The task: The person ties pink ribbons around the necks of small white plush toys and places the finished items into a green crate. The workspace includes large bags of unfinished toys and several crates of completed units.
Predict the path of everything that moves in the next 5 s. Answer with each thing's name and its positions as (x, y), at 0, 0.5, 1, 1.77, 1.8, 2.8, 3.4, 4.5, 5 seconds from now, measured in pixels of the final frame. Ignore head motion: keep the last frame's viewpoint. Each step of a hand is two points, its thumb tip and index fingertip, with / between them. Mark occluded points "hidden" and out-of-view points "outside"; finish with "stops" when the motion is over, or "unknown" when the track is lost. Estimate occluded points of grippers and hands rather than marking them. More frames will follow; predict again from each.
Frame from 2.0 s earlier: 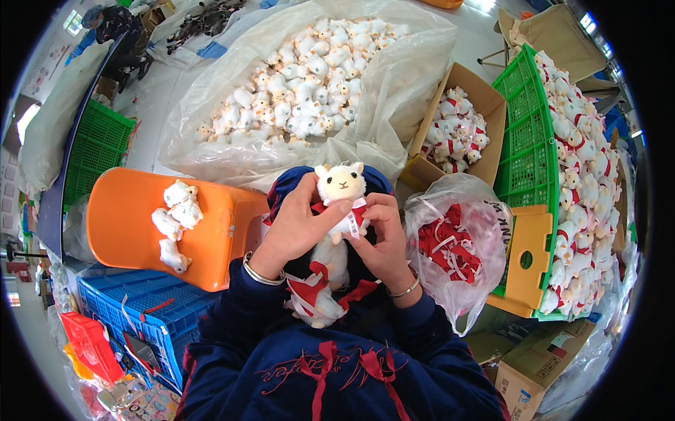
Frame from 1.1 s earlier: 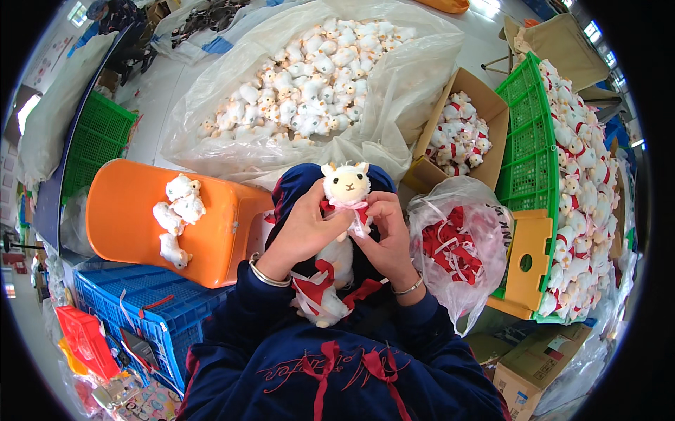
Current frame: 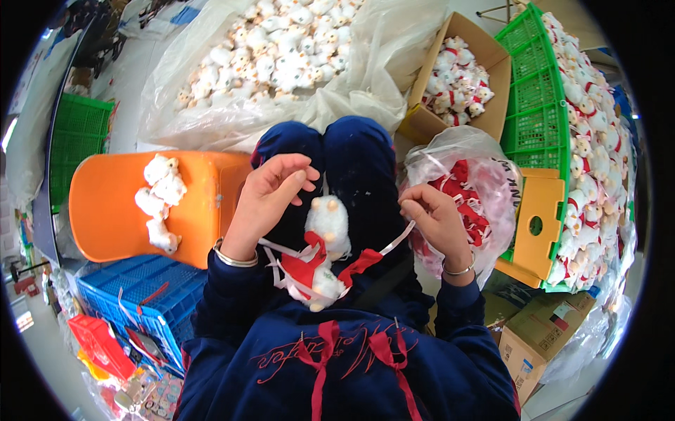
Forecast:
white plush sheep with orange horns: (328, 225) (322, 220) (324, 223) (320, 154) (317, 157) (286, 183) (363, 232) (337, 218) (337, 218)
red cape with pink ribbon ties: (362, 263) (362, 263) hidden hidden hidden (375, 173) (380, 193) (353, 158) (360, 167)
left hand: (300, 174)/(307, 163) (310, 197)/(310, 190) (302, 184)/(307, 177) (322, 171)/(324, 140) (318, 169)/(319, 140) (284, 185)/(281, 159) (347, 257)/(373, 226) (337, 236)/(347, 191) (337, 241)/(343, 191)
right hand: (405, 206)/(405, 204) (322, 234)/(327, 194) (317, 237)/(327, 204) (329, 201)/(339, 149) (335, 201)/(344, 152) (402, 176)/(394, 167) (381, 172)/(374, 171) (400, 168)/(396, 138) (375, 166)/(378, 160)

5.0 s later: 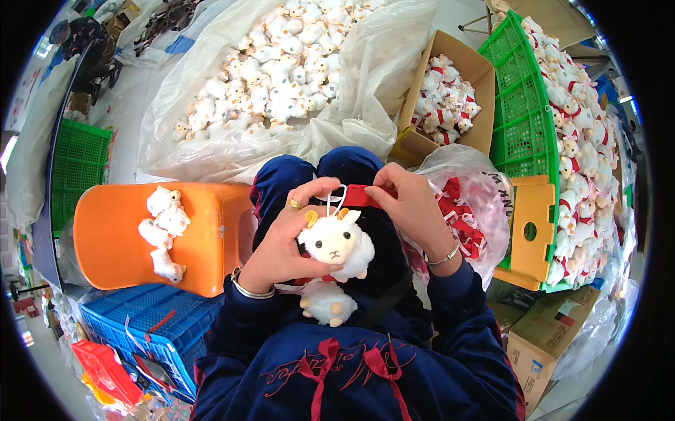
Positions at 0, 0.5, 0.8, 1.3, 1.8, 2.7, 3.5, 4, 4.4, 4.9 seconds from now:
white plush sheep with orange horns: (337, 244) (352, 237) (346, 225) (363, 214) (359, 205) (345, 194) (320, 187) stops
red cape with pink ribbon ties: (356, 196) (367, 210) (373, 219) (336, 210) (386, 204) (372, 193) (343, 183) (337, 171) (330, 168) (323, 163)
left hand: (339, 266)/(342, 219) (352, 258)/(356, 210) (348, 240)/(347, 205) (337, 219)/(344, 201) (338, 211)/(329, 212) (338, 207)/(328, 205) (306, 189)/(300, 194) (308, 184)/(302, 183) (312, 180)/(314, 172) (319, 174)/(322, 166)
right hand: (370, 193)/(372, 187) (352, 217)/(349, 208) (366, 220)/(356, 212) (366, 236)/(354, 197) (362, 224)/(360, 187) (358, 206)/(371, 197) (329, 189)/(334, 184) (331, 174)/(333, 168) (326, 174)/(329, 172) (322, 175)/(320, 170)

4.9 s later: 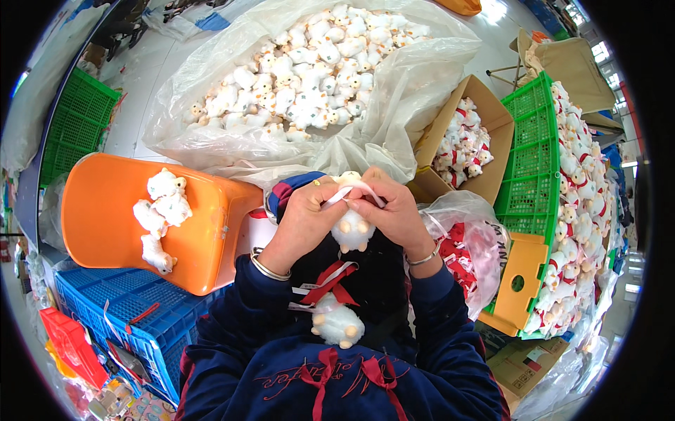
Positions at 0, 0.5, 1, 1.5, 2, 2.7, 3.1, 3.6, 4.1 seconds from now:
red cape with pink ribbon ties: (354, 191) (347, 185) (360, 190) (369, 198) (354, 195) (364, 196) (364, 205) (358, 206) (350, 210)
left hand: (350, 201)/(353, 193) (358, 200)/(357, 195) (354, 199)/(356, 187) (353, 197)/(354, 187) (353, 198)/(350, 187) (349, 207)/(349, 198) (341, 211)/(342, 204) (350, 213)/(351, 203) (336, 197)/(346, 208)
right hand: (353, 203)/(352, 197) (363, 184)/(356, 178) (375, 175)/(375, 173) (393, 209)/(386, 208) (360, 194)/(364, 192) (379, 185)/(379, 188) (388, 169)/(392, 183) (370, 205)/(371, 195) (359, 211)/(361, 207)

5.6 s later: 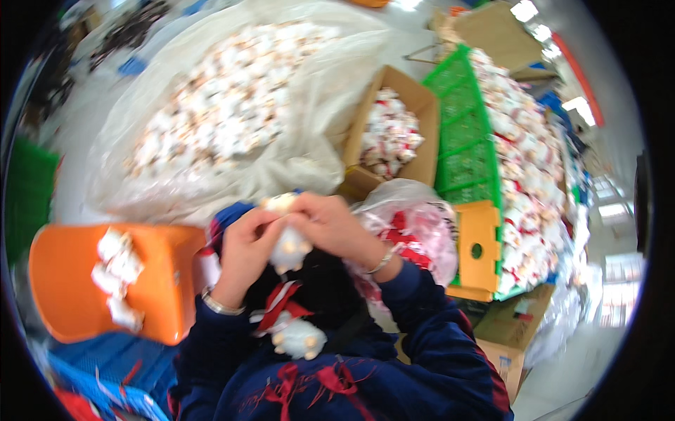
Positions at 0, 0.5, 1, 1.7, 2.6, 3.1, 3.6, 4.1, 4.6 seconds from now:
white plush sheep with orange horns: (287, 235) (289, 235) (293, 234) (300, 229) (300, 225) (299, 224) (296, 223) (296, 220) (295, 216)
left hand: (282, 223)/(281, 222) (280, 221)/(288, 213) (287, 218)/(294, 211) (297, 214)/(301, 209) (310, 225)/(311, 215) (308, 225)/(309, 217) (311, 225)/(310, 217) (311, 222)/(310, 215) (310, 215)/(309, 211)
right hand: (289, 218)/(293, 217) (291, 214)/(296, 215) (293, 211)/(295, 209) (309, 208)/(307, 208) (311, 214)/(312, 219) (314, 221)/(311, 213) (315, 222)/(313, 215) (310, 217)/(314, 209) (311, 212)/(314, 204)

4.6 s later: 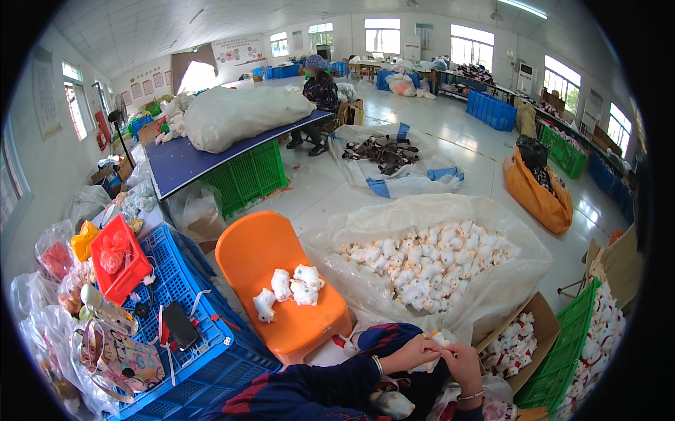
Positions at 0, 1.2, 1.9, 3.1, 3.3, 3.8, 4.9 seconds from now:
left hand: (439, 355)/(439, 354) (441, 355)/(443, 353) (441, 355)/(442, 353) (429, 358)/(431, 355) (429, 357)/(432, 354) (429, 357)/(431, 353) (419, 349)/(419, 350)
right hand: (442, 353)/(445, 351) (446, 353)/(448, 354) (445, 355)/(447, 357) (438, 356)/(433, 362) (437, 357)/(430, 366) (436, 359)/(434, 356) (427, 352)/(427, 358)

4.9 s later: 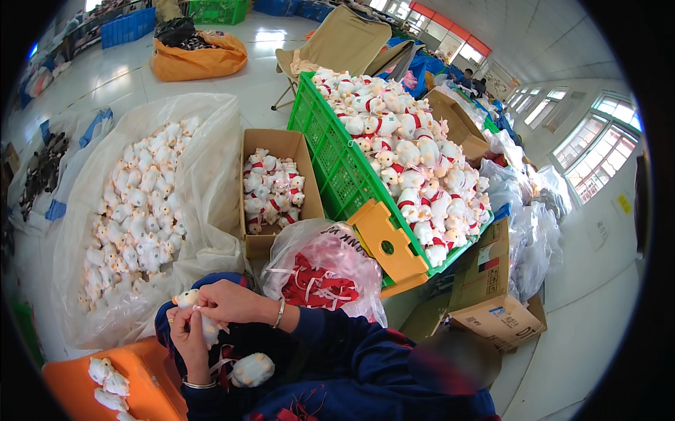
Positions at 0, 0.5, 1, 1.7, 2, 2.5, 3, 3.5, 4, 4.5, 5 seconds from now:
right hand: (201, 310)/(209, 311) (199, 300)/(202, 301) (195, 308)/(198, 300) (195, 313)/(195, 311) (198, 317)/(199, 313) (195, 311)/(191, 308) (204, 309)/(204, 306) (205, 308)/(201, 304) (206, 307)/(196, 301) (210, 307)/(204, 302) (209, 307)/(208, 303)

